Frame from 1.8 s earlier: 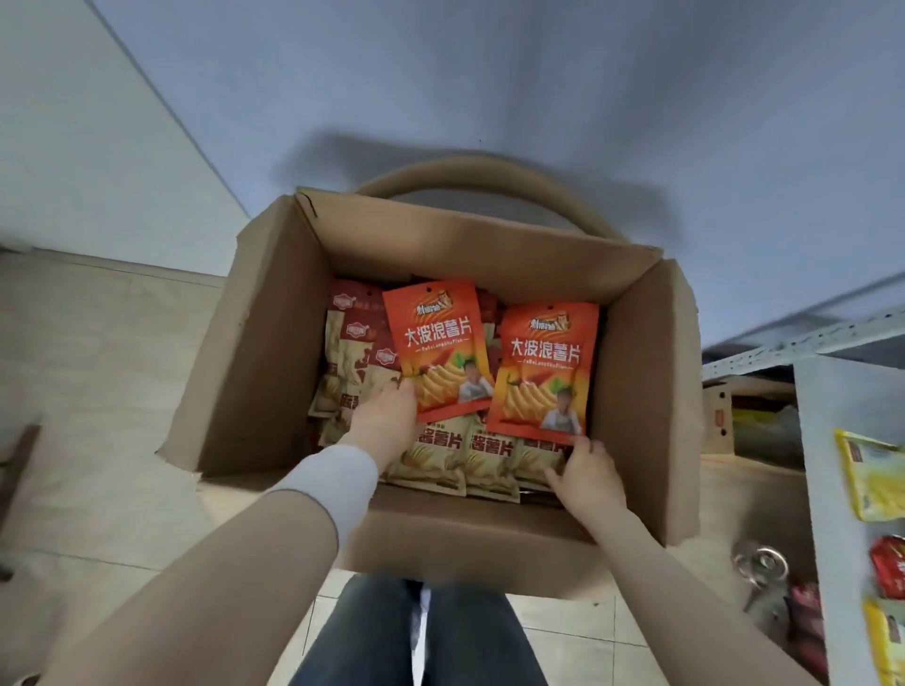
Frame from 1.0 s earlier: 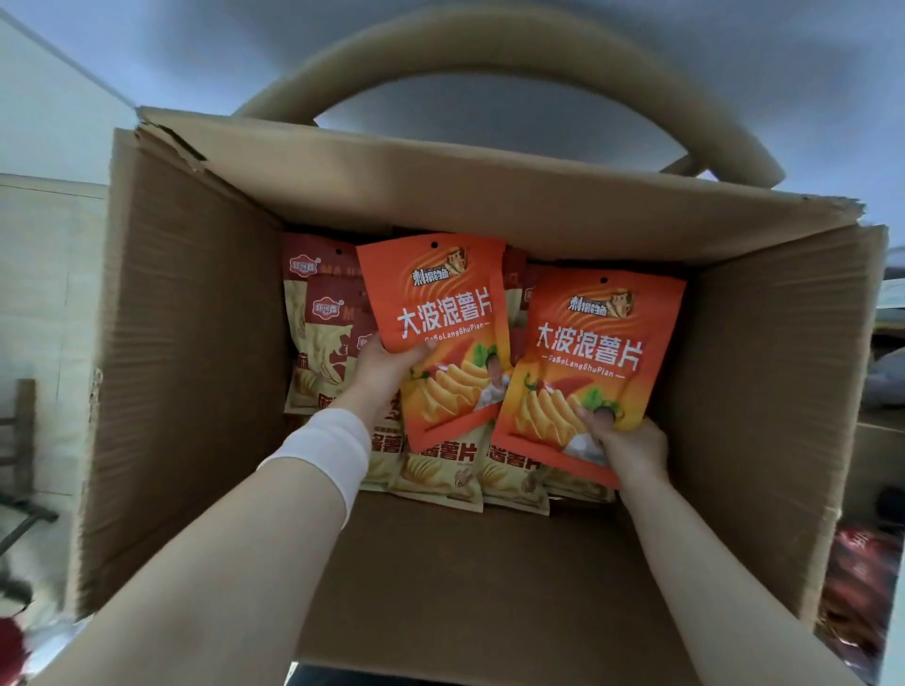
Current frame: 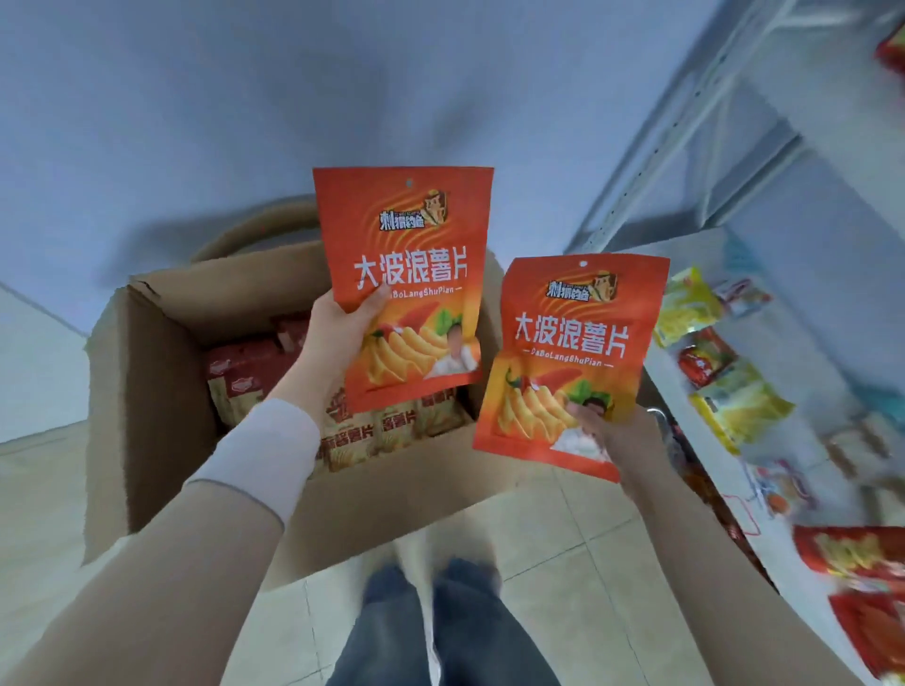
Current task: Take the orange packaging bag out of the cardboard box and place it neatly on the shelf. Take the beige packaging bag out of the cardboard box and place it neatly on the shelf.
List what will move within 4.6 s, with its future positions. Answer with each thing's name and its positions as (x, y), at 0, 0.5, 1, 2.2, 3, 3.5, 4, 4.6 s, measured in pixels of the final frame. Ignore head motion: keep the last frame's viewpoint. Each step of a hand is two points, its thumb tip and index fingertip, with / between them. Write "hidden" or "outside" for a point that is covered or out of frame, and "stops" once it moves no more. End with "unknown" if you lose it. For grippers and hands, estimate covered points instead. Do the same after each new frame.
orange chip bag: (407, 283) outside outside outside outside stops
orange chip bag: (568, 359) outside outside outside outside stops
left hand: (391, 280)/(382, 278) outside outside outside outside (666, 325)/(663, 301) (300, 401)/(296, 382) (295, 417)/(258, 412)
right hand: (563, 402)/(578, 400) outside outside outside outside (816, 355)/(815, 319) (440, 384)/(440, 355) (363, 439)/(388, 422)

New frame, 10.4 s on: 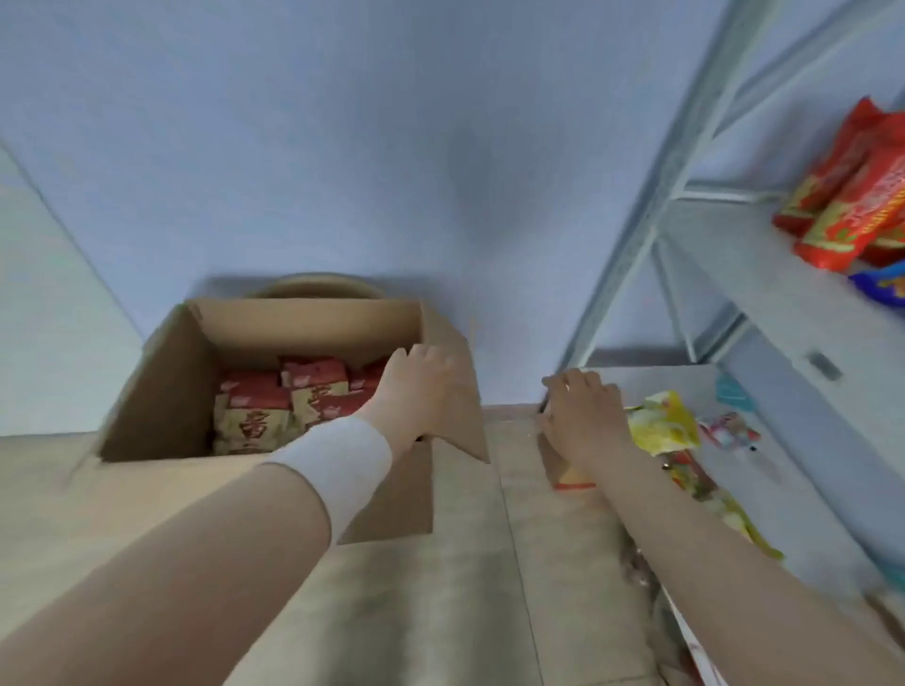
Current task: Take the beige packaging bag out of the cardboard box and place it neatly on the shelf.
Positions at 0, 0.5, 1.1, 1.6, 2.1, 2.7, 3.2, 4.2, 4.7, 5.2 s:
beige chip bag with red top: hidden (233, 392) (252, 433) (255, 433) (233, 371) (374, 285) outside outside outside outside
beige chip bag with red top: hidden (316, 409) (343, 437) (308, 450) (316, 385) (497, 389) outside outside outside outside
left hand: (441, 386)/(443, 364) (240, 417)/(239, 405) (252, 439)/(219, 434) (253, 435)/(241, 433) (236, 374)/(231, 373) (364, 303)/(361, 287) outside outside outside outside
right hand: (545, 408)/(546, 379) (349, 415)/(361, 399) (331, 473)/(371, 462) (299, 480)/(326, 484) (314, 420)/(330, 416) (454, 447)/(471, 446) outside outside outside unknown

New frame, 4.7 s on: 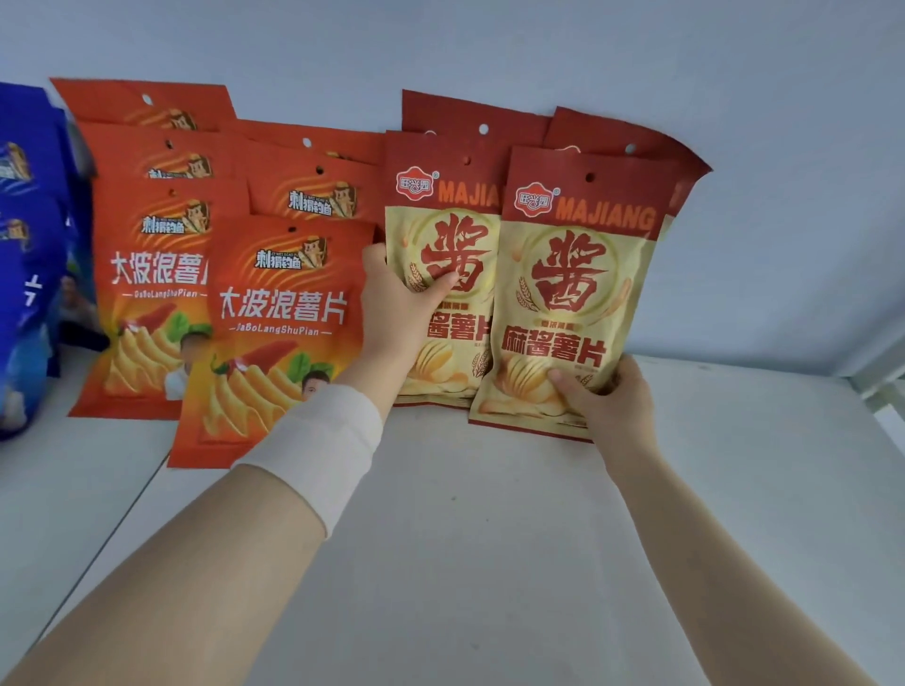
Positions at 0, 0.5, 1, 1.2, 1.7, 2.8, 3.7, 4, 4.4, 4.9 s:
beige chip bag with red top: (450, 266) (417, 296) stops
beige chip bag with red top: (568, 287) (548, 342) stops
left hand: (455, 273)/(401, 248) (444, 280)/(428, 220) outside unknown
right hand: (550, 367)/(580, 355) (548, 385)/(632, 342) outside outside unknown

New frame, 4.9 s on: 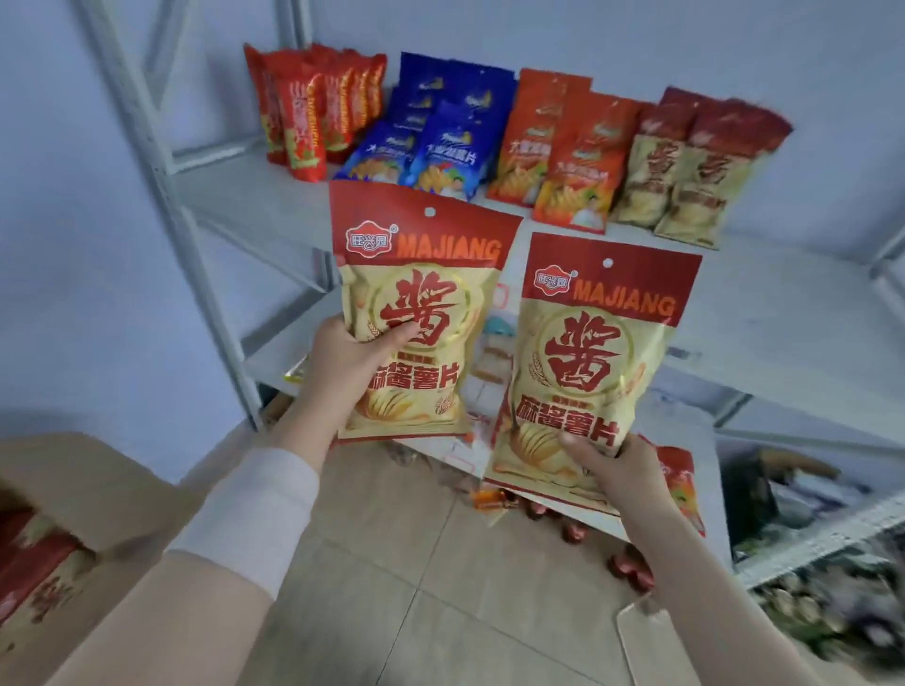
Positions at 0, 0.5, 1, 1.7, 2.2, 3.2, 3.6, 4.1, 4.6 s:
beige chip bag with red top: (417, 311) (676, 215) (674, 178) (657, 188) (668, 145) stops
beige chip bag with red top: (587, 368) (798, 259) (742, 198) (712, 206) (727, 162) stops
beige chip bag with red top: (69, 588) (69, 588) (69, 588) (69, 588) (69, 588) (69, 588) (69, 588) (76, 596) (54, 621)
left hand: (419, 323)/(405, 311) (669, 222)/(662, 217) (675, 183)/(666, 183) (663, 184)/(634, 165) (628, 202)/(631, 189) outside outside outside outside
right hand: (555, 433)/(567, 426) (757, 313)/(757, 316) (714, 243)/(717, 241) (698, 229)/(731, 226) (686, 237)/(705, 218) (46, 547)/(42, 515) (16, 607)/(27, 576) (84, 641)/(130, 589) (62, 658)/(109, 621)

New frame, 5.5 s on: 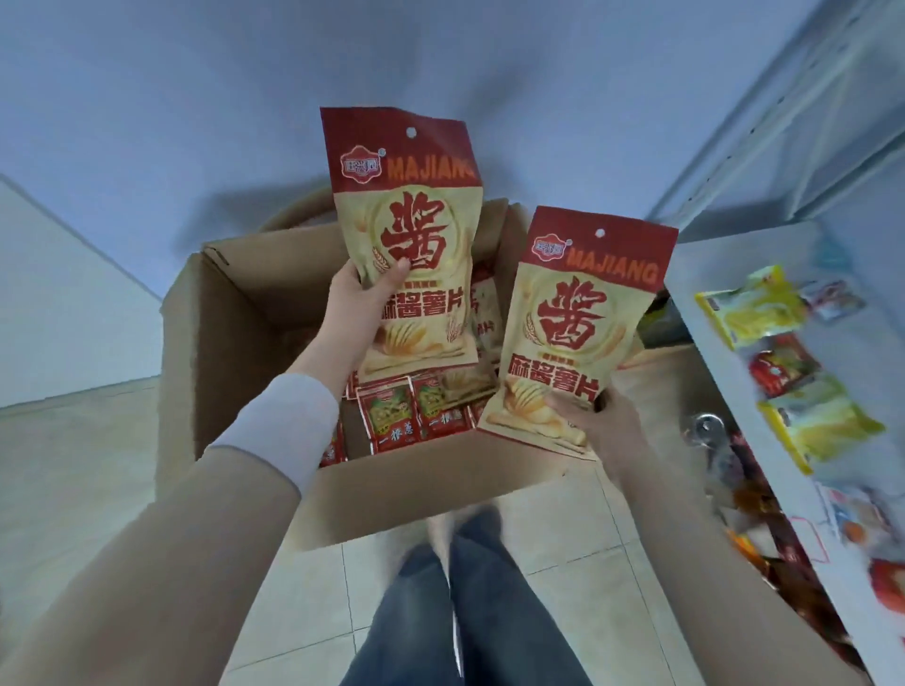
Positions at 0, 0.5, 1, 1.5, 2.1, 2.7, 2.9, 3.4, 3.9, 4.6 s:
beige chip bag with red top: (410, 243) outside hidden outside outside outside outside hidden hidden hidden
beige chip bag with red top: (573, 328) outside hidden outside outside outside outside hidden hidden hidden
beige chip bag with red top: (448, 329) (448, 329) (448, 329) (448, 329) (448, 329) (448, 329) (448, 329) (448, 329) (448, 329) (464, 356)
left hand: (410, 259)/(401, 253) outside unknown
right hand: (542, 398)/(557, 379) outside outside outside outside outside outside outside (534, 373)/(527, 343) (482, 337)/(497, 321)

